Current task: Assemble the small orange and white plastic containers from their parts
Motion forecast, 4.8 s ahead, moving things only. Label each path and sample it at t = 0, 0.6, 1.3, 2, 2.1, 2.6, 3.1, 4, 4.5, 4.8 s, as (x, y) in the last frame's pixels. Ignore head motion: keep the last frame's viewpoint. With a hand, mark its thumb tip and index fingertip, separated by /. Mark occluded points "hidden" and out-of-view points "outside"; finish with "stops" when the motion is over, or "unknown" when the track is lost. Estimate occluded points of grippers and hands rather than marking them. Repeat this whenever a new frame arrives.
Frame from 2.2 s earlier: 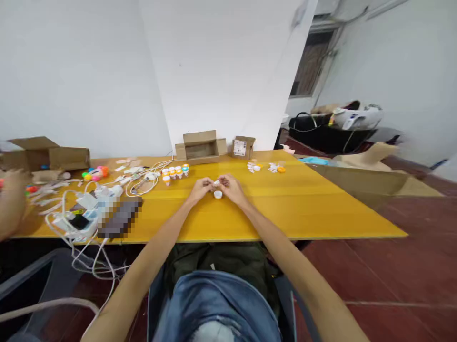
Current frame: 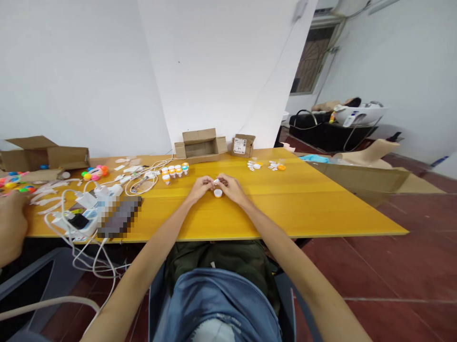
left hand: (217, 185)/(213, 185) (217, 185)/(213, 185) (217, 184)/(213, 185) (219, 185)/(213, 186) (219, 185)/(214, 186) (219, 184)/(216, 183) (222, 198)/(219, 188) stops

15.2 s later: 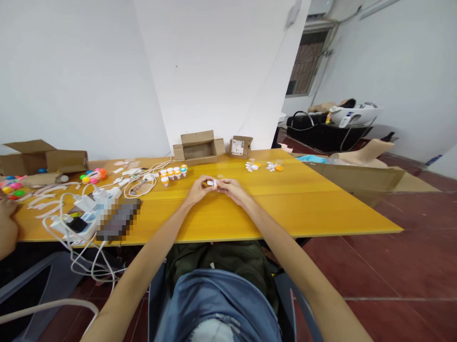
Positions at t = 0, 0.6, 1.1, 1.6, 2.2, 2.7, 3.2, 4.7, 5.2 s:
right hand: (213, 184)/(215, 184) (213, 184)/(214, 184) (212, 186)/(215, 182) (213, 184)/(214, 183) (213, 184)/(214, 183) (212, 186)/(215, 183) (213, 184)/(214, 183) (219, 183)/(213, 174) (219, 184)/(217, 181)

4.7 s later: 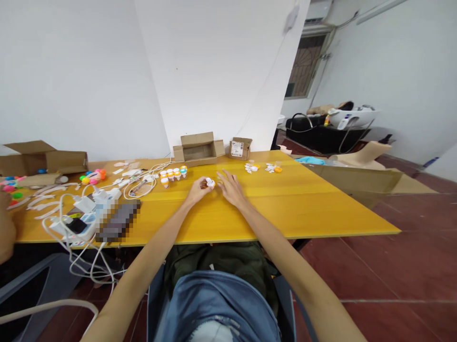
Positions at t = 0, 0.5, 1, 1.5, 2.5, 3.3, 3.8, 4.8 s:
right hand: (218, 185)/(213, 176) (219, 185)/(217, 182) (217, 180)/(215, 176) (215, 184)/(211, 180) (213, 185)/(211, 180) (213, 182)/(213, 184) (212, 182)/(214, 186) (211, 183)/(212, 189)

